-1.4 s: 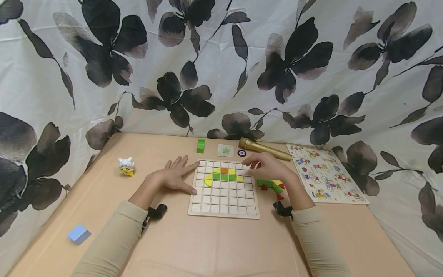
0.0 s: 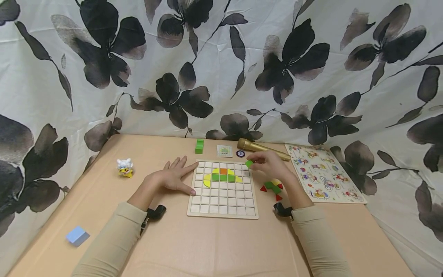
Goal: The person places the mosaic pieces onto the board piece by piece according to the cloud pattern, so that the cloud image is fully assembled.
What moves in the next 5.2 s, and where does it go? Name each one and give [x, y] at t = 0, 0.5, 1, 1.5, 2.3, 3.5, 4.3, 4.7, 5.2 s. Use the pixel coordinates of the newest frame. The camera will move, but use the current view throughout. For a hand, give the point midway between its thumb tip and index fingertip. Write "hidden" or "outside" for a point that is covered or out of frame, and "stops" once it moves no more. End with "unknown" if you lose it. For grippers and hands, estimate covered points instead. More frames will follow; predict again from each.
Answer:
green square tile: [249, 163] [222, 168] [214, 182] stops
green square tile: [269, 185] [269, 185] [269, 185] [269, 185] [269, 185] [267, 181] [239, 166] [225, 172] [224, 183]
right hand: [247, 164] [222, 171] [213, 185] [213, 186] [256, 170] [264, 180] [240, 167] [226, 174] [224, 185]

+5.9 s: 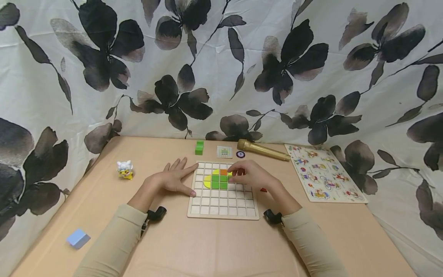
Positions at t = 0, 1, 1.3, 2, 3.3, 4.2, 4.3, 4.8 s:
green square tile: [277, 190] [277, 190] [276, 189] [266, 180] [231, 185] stops
right hand: [229, 178] [276, 188] [275, 192] [264, 176] [232, 188] [258, 170] [262, 171] [272, 183]

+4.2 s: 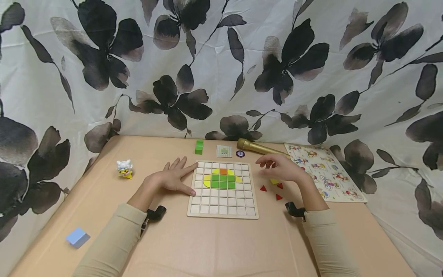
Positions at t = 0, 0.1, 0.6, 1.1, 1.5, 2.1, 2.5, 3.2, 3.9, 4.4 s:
yellow quarter-circle tile: [275, 182] [275, 182] [273, 181] [270, 176] [255, 173] [238, 184] stops
red triangle tile: [263, 189] [263, 189] [263, 189] [263, 189] [263, 189] [263, 189] [263, 189] [263, 189] [262, 188] [245, 176]
right hand: [258, 169] [261, 171] [271, 182] [269, 176] [254, 173] [237, 185] [237, 187] [253, 179] [263, 190] [246, 178]

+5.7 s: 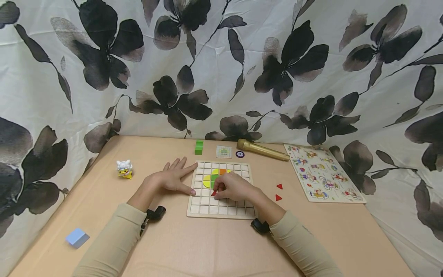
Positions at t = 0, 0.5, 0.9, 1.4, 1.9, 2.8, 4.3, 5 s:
red triangle tile: [280, 186] [280, 186] [280, 186] [280, 186] [279, 185] [248, 179] [223, 194] [223, 195]
right hand: [213, 196] [247, 174] [277, 179] [283, 188] [281, 187] [250, 180] [223, 196] [264, 182]

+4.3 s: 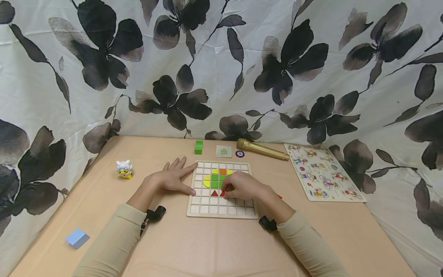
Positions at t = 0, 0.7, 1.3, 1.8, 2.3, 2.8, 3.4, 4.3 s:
red triangle tile: [280, 196] [280, 196] [277, 197] [272, 194] [268, 192] [256, 181] [234, 185] [231, 194]
right hand: [222, 195] [263, 182] [278, 199] [273, 195] [268, 194] [257, 184] [232, 188] [231, 198]

